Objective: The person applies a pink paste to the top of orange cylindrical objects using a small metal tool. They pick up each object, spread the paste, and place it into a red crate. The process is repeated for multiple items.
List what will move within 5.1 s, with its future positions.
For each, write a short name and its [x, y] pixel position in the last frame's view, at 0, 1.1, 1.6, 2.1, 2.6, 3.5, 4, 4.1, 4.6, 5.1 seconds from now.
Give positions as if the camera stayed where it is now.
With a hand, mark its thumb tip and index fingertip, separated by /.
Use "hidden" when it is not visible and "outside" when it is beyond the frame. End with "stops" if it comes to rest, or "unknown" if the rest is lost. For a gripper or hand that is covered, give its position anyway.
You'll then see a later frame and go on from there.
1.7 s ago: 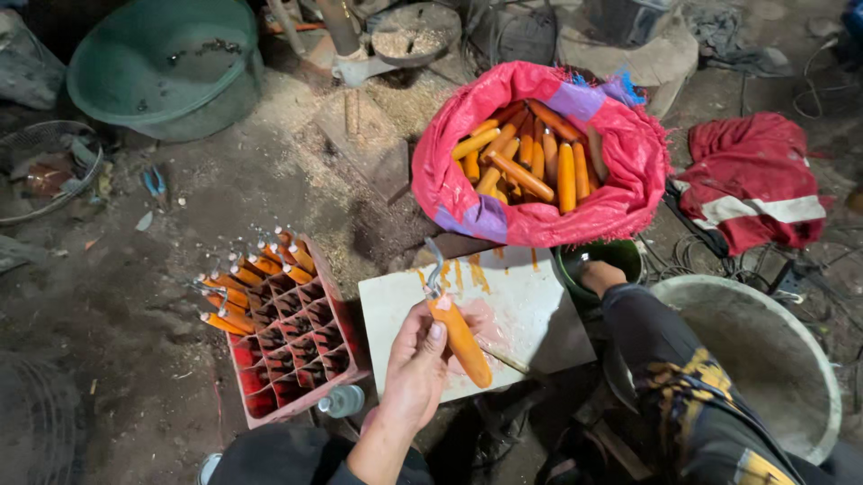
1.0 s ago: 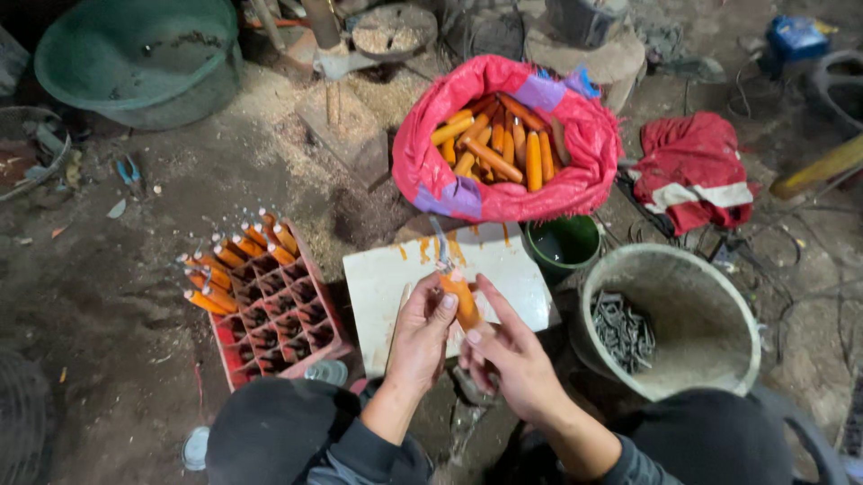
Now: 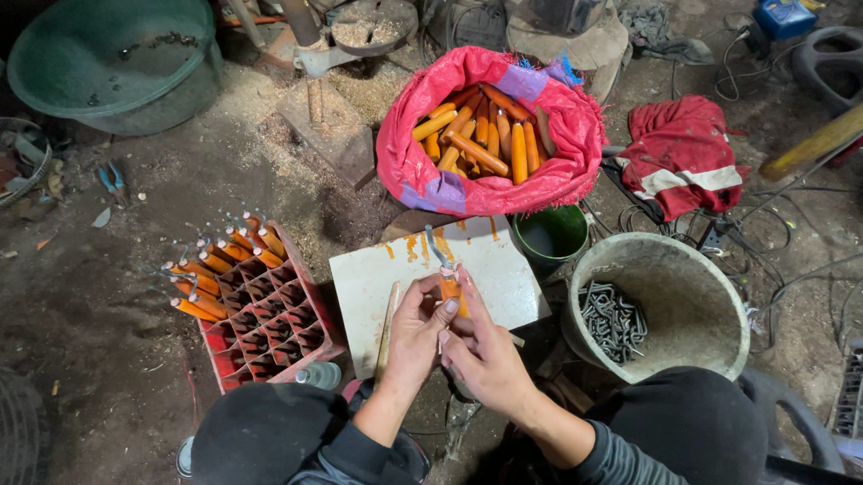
orange-handled tool with metal hook: [452, 292] [448, 292] [453, 304] [452, 313] [452, 317] [462, 324] [460, 314] stops
left hand: [453, 305]/[448, 282] [451, 301]/[445, 283] [454, 301]/[454, 280] [440, 296]/[454, 278] [445, 299]/[461, 288] [464, 311]/[473, 296] [455, 305]/[463, 287] stops
right hand: [450, 344]/[467, 270] [456, 343]/[468, 274] [459, 326]/[468, 303] [453, 328]/[471, 271] [454, 327]/[461, 278] [471, 306]/[481, 288] [456, 321]/[467, 281] [452, 326]/[466, 279] [450, 330]/[468, 276] [442, 334]/[471, 273]

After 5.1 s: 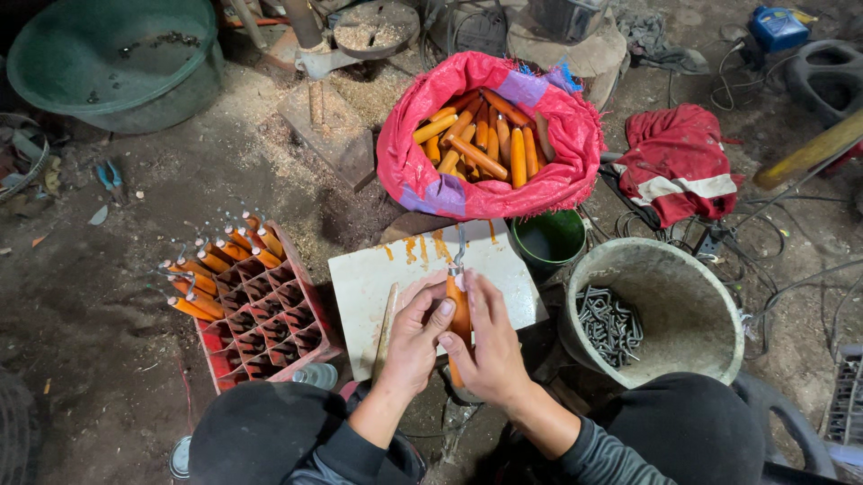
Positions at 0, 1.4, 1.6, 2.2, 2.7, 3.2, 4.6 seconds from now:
orange-handled tool with metal hook: [458, 313] [453, 299] [434, 296] [378, 285] [381, 267] [382, 270] [418, 288]
thin metal spatula: hidden [475, 322] [475, 322] [457, 322] [476, 293] [462, 304] [475, 278]
left hand: [451, 304]/[456, 286] [458, 314]/[449, 286] [434, 293]/[433, 273] [390, 272]/[382, 266] [399, 267]/[387, 251] [399, 269]/[388, 255] [435, 295]/[422, 274]
right hand: [442, 334]/[471, 274] [488, 306]/[491, 281] [487, 289]/[490, 279] [474, 334]/[483, 324] [487, 299]/[488, 298] [473, 310]/[475, 315] [494, 293]/[496, 278]

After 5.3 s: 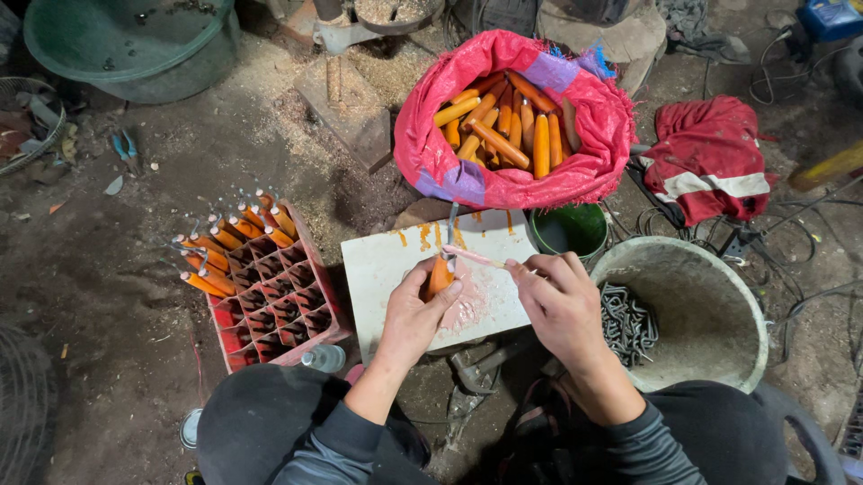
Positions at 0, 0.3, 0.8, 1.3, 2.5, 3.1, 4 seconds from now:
orange-handled tool with metal hook: [440, 275] [435, 275] [441, 277] [436, 278] [423, 272] [417, 268] [442, 277]
thin metal spatula: [496, 264] [495, 261] [497, 262] [497, 262] [481, 290] [483, 263] [477, 270]
left hand: [458, 286]/[444, 261] [454, 283]/[445, 259] [457, 286]/[447, 261] [455, 285]/[446, 260] [443, 280]/[431, 260] [434, 276]/[424, 261] [463, 285]/[451, 268]
right hand: [519, 278]/[511, 264] [522, 280]/[510, 266] [522, 280]/[509, 267] [522, 280]/[509, 266] [492, 302]/[497, 294] [489, 283]/[492, 273] [496, 289]/[492, 273]

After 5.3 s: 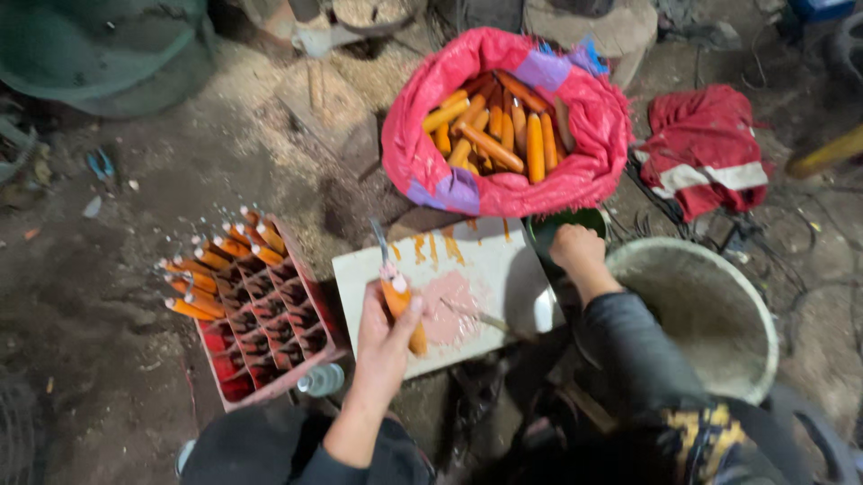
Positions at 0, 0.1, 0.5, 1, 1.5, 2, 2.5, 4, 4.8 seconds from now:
orange-handled tool with metal hook: [401, 302] [400, 299] [418, 296] [454, 303] [464, 310] [467, 316] [469, 319] [475, 328] [468, 325]
left hand: [418, 301]/[407, 286] [418, 295]/[411, 283] [435, 295]/[431, 286] [472, 312]/[464, 284] [483, 324]/[470, 293] [487, 331]/[486, 302] [489, 337]/[490, 302] [495, 345]/[488, 316] [490, 346]/[491, 314]
right hand: [562, 240]/[564, 238] [565, 236]/[565, 235] [557, 235]/[584, 228] [461, 401]/[476, 306] [464, 378]/[500, 291] [483, 356]/[493, 299] [490, 348]/[489, 296] [495, 338]/[489, 313] [487, 343]/[485, 314]

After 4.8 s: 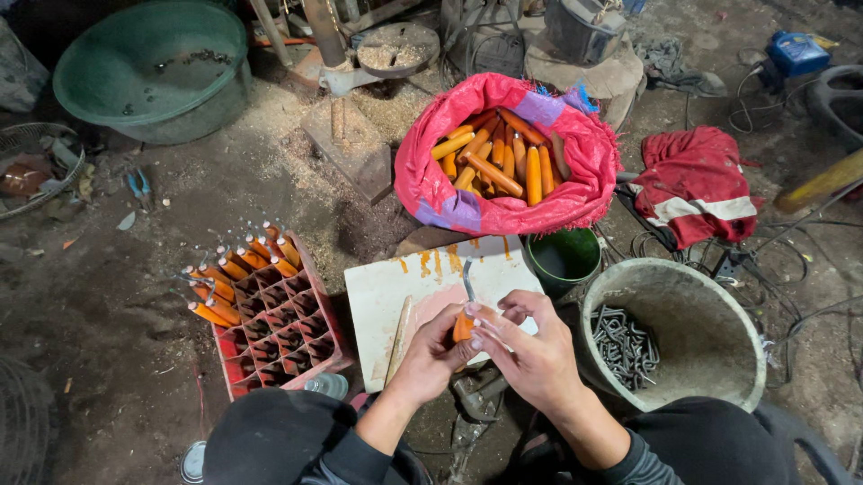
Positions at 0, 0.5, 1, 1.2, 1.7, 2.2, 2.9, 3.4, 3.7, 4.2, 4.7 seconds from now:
right hand: [479, 336]/[477, 305] [471, 346]/[479, 297] [464, 357]/[473, 302] [464, 350]/[475, 299] [476, 333]/[489, 309] [496, 321]/[500, 302] [477, 341]/[493, 293] [466, 347]/[479, 295] [469, 341]/[476, 294] [477, 337]/[471, 303] [481, 334]/[483, 301]

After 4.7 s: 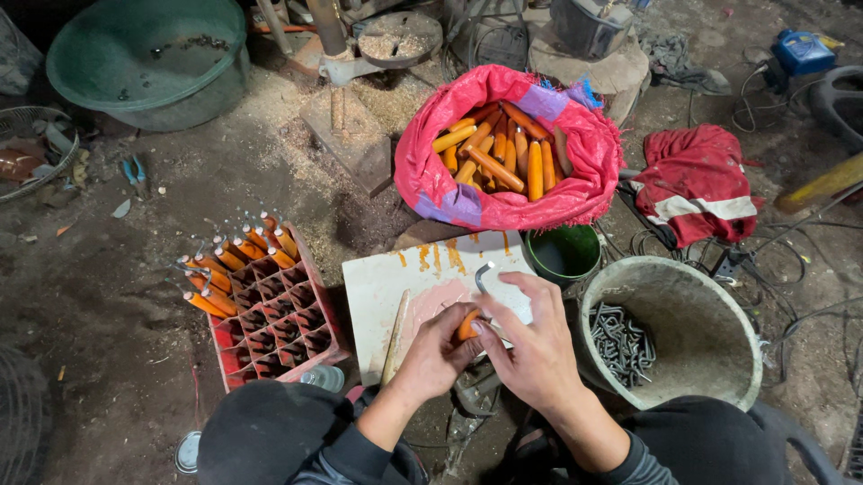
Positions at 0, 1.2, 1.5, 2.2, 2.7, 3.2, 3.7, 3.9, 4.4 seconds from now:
orange-handled tool with metal hook: [469, 323] [461, 301] [463, 299] [433, 297] [456, 310] [459, 331] [459, 335] [456, 334] [451, 334]
left hand: [490, 338]/[484, 317] [433, 290]/[450, 293] [432, 289]/[448, 292] [432, 294]/[431, 270] [458, 313]/[457, 286] [463, 326]/[466, 298] [463, 324]/[464, 293] [460, 319]/[462, 289] [456, 319]/[458, 293]
right hand: [483, 327]/[485, 294] [448, 321]/[444, 312] [447, 324]/[440, 306] [443, 326]/[455, 298] [455, 322]/[464, 274] [469, 306]/[478, 284] [490, 294]/[490, 288] [476, 311]/[478, 278] [466, 330]/[468, 278]

